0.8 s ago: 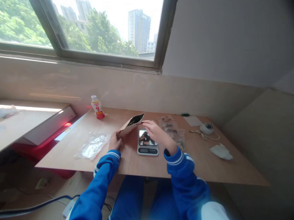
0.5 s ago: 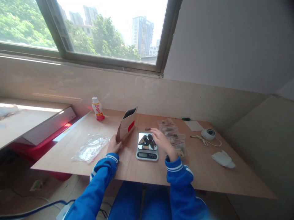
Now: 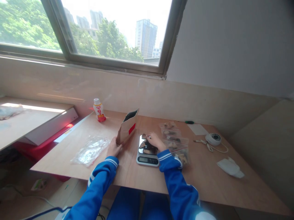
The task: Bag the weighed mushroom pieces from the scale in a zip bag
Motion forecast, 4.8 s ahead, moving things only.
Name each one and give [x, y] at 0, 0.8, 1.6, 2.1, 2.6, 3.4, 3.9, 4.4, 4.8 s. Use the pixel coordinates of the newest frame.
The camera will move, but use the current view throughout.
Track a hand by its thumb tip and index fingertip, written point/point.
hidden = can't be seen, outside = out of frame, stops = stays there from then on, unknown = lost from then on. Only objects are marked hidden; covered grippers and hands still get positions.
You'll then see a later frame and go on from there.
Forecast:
clear zip bag: hidden hidden [91, 150] [89, 152] [133, 158] [136, 138] [134, 145] [135, 148] [137, 149]
left hand: [123, 142]/[120, 138] [120, 140]/[116, 135] [106, 148]/[104, 142] [102, 151]/[102, 148] [131, 178]/[135, 168] [131, 144]/[129, 144] [131, 146]/[130, 147] stops

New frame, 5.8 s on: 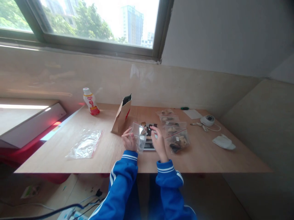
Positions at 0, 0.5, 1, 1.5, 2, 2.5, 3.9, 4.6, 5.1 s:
dried mushroom pieces: [150, 129] [150, 132] [149, 126] [146, 129] [148, 130] [141, 130] [139, 140] [137, 142] [136, 142]
right hand: [151, 131]/[149, 127] [150, 139]/[147, 136] [151, 126]/[151, 121] [144, 134]/[142, 128] [147, 134]/[146, 128] [140, 132]/[140, 126] [147, 126]/[145, 124] [143, 127]/[140, 123] [141, 124]/[141, 119]

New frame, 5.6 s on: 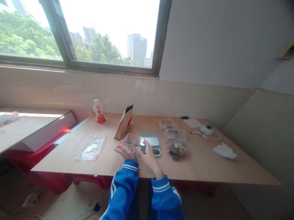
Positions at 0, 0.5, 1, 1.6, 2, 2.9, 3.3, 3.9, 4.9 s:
clear zip bag: [131, 145] [142, 146] [154, 153] [150, 155] [151, 155] [153, 154] [153, 155] [149, 155] [152, 157]
dried mushroom pieces: [133, 149] [142, 149] [155, 157] [150, 159] [150, 158] [152, 156] [153, 158] [149, 157] [151, 159]
left hand: [121, 146]/[122, 143] [130, 150]/[137, 145] [142, 146]/[144, 145] [135, 146]/[137, 147] [135, 147]/[135, 147] [137, 147]/[137, 147] [143, 149]/[142, 147] [138, 147]/[138, 148] [141, 150]/[140, 151]
right hand: [138, 147]/[142, 138] [148, 147]/[148, 138] [170, 146]/[165, 147] [165, 146]/[162, 147] [166, 146]/[161, 145] [170, 147]/[167, 147] [166, 147]/[163, 145] [161, 150]/[159, 149] [164, 149]/[163, 149]

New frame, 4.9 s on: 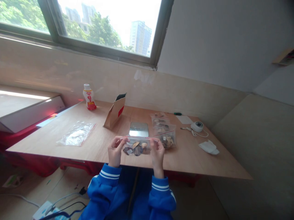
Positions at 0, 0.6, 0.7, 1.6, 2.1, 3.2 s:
left hand: [126, 138]/[126, 139] [124, 138]/[124, 136] [124, 138]/[122, 137] [130, 141]/[130, 140] [130, 141]/[129, 141] [133, 143]/[132, 143]
right hand: [151, 139]/[150, 140] [142, 142]/[142, 140] [142, 142]/[142, 141] [147, 141]/[145, 140] [147, 142]/[146, 142] [143, 144]/[143, 145]

